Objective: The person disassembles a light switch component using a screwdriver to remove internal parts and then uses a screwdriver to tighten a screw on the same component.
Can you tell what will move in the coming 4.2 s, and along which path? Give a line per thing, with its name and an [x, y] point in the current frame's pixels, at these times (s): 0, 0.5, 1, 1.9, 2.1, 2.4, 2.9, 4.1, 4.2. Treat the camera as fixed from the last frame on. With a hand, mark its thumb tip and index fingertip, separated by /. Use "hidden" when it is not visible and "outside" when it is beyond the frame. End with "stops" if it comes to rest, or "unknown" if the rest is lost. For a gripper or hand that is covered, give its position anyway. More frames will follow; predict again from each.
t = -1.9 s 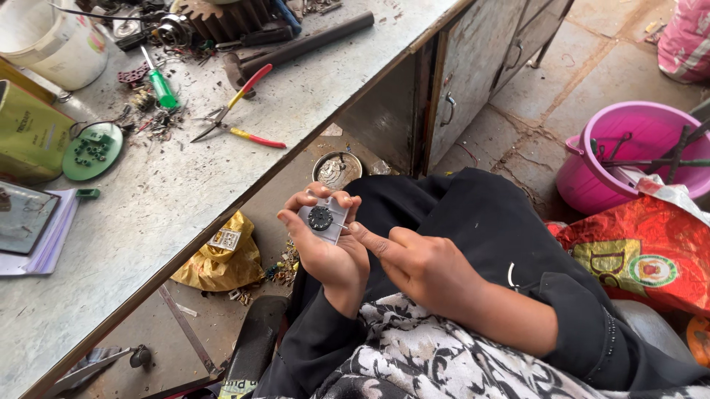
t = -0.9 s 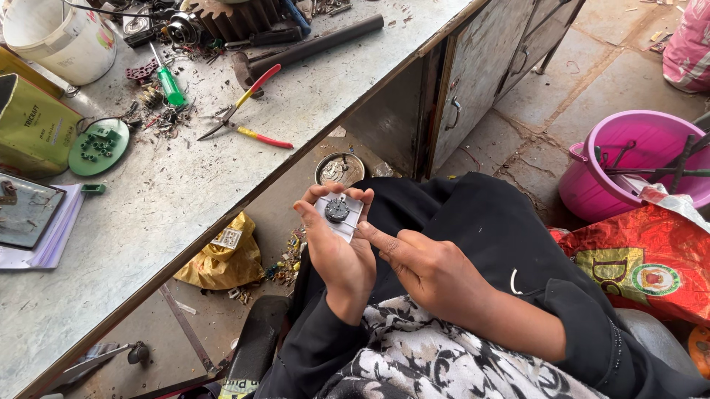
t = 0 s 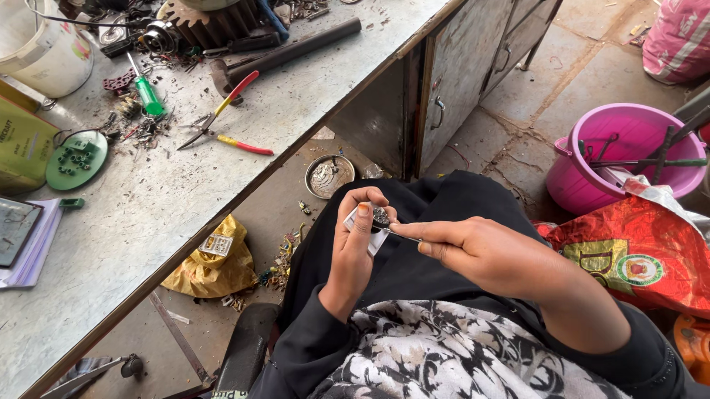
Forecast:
white switch plate with black round mechanism: [374, 223] [345, 215] [392, 223] [384, 223] [369, 218] [383, 222] [386, 227] [400, 226] [400, 228]
green-handled screwdriver: [408, 236] [414, 232] [419, 228] [439, 231] [443, 186] [422, 211] [422, 221] [436, 185] [436, 185]
left hand: [362, 205]/[379, 200] [324, 206]/[339, 191] [387, 207]/[397, 201] [364, 195]/[396, 194] [338, 194]/[374, 188] [354, 197]/[389, 184] [363, 212]/[388, 177] [384, 209]/[407, 187] [382, 208]/[406, 189]
right hand: [423, 249]/[396, 221] [384, 253]/[366, 218] [431, 240]/[412, 219] [462, 235]/[441, 232] [449, 210]/[435, 209] [398, 235]/[404, 211] [402, 231]/[403, 220] [414, 204]/[428, 198] [412, 203]/[425, 198]

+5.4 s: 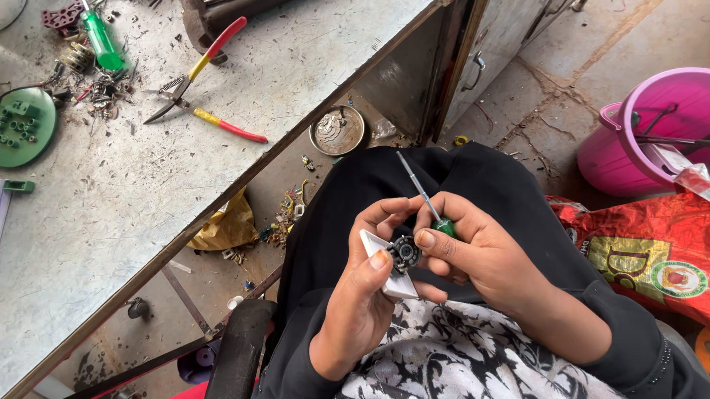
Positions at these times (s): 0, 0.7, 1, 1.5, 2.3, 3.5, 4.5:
white switch plate with black round mechanism: [395, 260] [395, 263] [341, 276] [303, 281] [310, 280] [333, 273] [371, 255]
green-handled screwdriver: [437, 217] [444, 220] [445, 265] [408, 321] [353, 287] hidden hidden
left hand: [379, 247]/[403, 204] [382, 254]/[406, 194] [318, 275]/[353, 194] [242, 256]/[280, 247] [245, 257]/[281, 203] [282, 234]/[342, 223] [389, 255]/[400, 237]
right hand: [426, 232]/[421, 232] [429, 240]/[427, 235] [440, 284]/[421, 246] [406, 341]/[365, 281] [398, 339]/[362, 292] [409, 306]/[373, 275] [435, 311]/[401, 267]

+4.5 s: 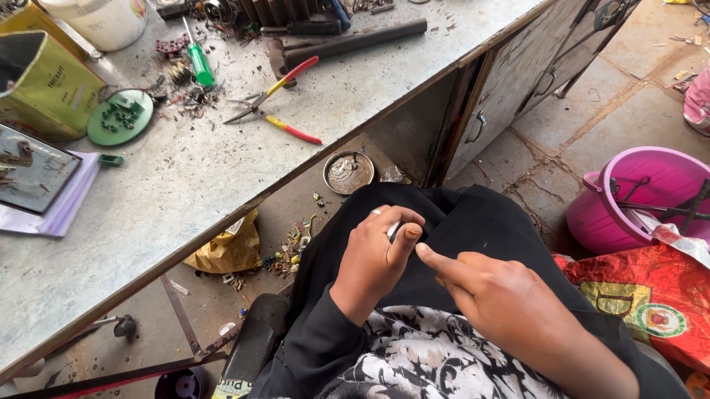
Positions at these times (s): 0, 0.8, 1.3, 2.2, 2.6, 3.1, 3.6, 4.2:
white switch plate with black round mechanism: [394, 232] [383, 234] [381, 234] [420, 237] [432, 234] [436, 254] [380, 229] [359, 232]
green-handled screwdriver: hidden [398, 243] [417, 237] [453, 226] [480, 208] [481, 208] [448, 260] [392, 244]
left hand: [411, 223]/[416, 225] [339, 189]/[396, 209] [343, 202]/[386, 220] [375, 194]/[437, 207] [427, 224]/[451, 210] [422, 222]/[462, 217] [344, 193]/[382, 184] [313, 202]/[346, 190]
right hand: [445, 284]/[417, 246] [426, 281]/[401, 244] [417, 272]/[397, 242] [434, 237]/[433, 221] [459, 225]/[455, 213] [456, 224]/[456, 211] [445, 273]/[424, 235] [415, 270]/[393, 236]

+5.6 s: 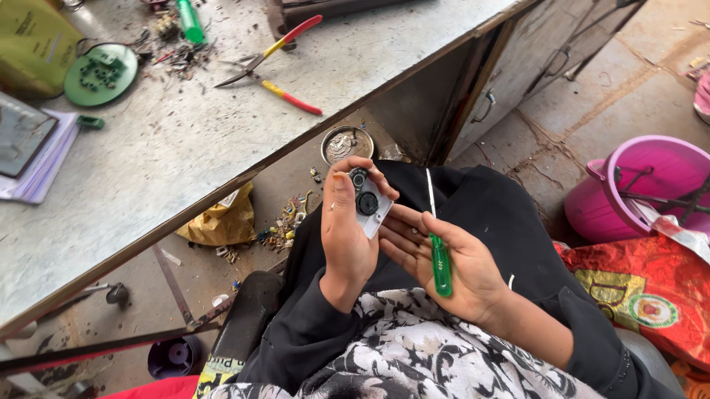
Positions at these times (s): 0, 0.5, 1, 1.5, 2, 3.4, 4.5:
white switch plate with black round mechanism: [369, 206] [328, 237] [251, 300] [240, 317] [237, 311] [239, 307] [242, 303]
green-handled screwdriver: [438, 246] [411, 254] [403, 235] [162, 172] [196, 184] [108, 173] [79, 153]
small metal switch contact: [414, 232] [394, 261] [368, 247] hidden hidden hidden outside
left hand: [348, 181]/[373, 168] [305, 210]/[331, 194] [206, 270]/[240, 257] [202, 293]/[230, 276] [202, 285]/[233, 270] [204, 288]/[233, 272] [211, 286]/[233, 270]
right hand: [431, 213]/[392, 212] [401, 218]/[362, 223] [381, 203]/[343, 211] [131, 152]/[112, 162] [188, 203]/[170, 199] [114, 190]/[111, 182] [81, 164]/[61, 153]

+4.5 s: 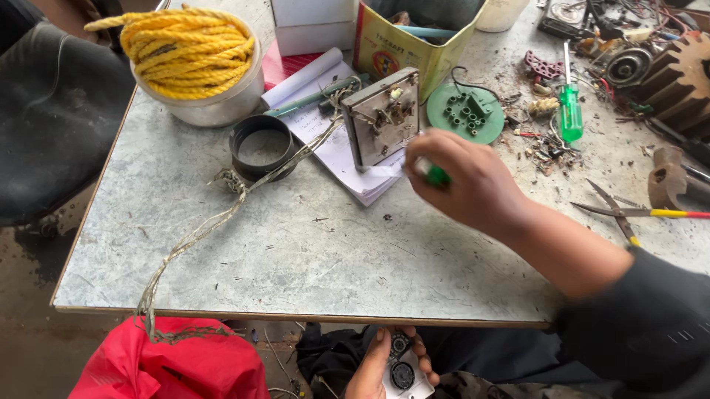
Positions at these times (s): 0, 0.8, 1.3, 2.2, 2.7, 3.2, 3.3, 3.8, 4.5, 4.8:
green-handled screwdriver: [428, 173] [443, 179] [441, 187] [437, 203] [441, 226] [539, 224] stops
small metal switch contact: [387, 217] [387, 217] [387, 217] [387, 217] [387, 217] [387, 217] [387, 217] [387, 217] [376, 226] hidden
right hand: [406, 174]/[408, 159] [436, 195]/[442, 170] [426, 190]/[406, 134] [431, 217]/[404, 192] [439, 237]/[434, 218] [419, 238]/[402, 192] [413, 237]/[395, 190] [447, 206]/[416, 192] [385, 233]/[376, 214] [383, 218]/[380, 207]

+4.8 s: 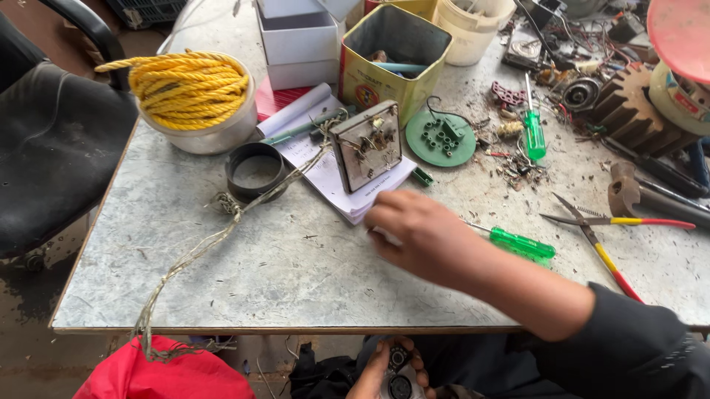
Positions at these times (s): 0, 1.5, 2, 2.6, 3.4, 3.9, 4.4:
white switch plate with black round mechanism: [401, 386] hidden outside outside outside outside outside
green-handled screwdriver: [508, 238] [508, 238] [508, 238] [508, 238] [508, 238] [546, 206] outside
right hand: [372, 234]/[368, 224] [496, 111]/[477, 86] outside outside [542, 251]/[545, 222] [558, 222]/[546, 201] outside

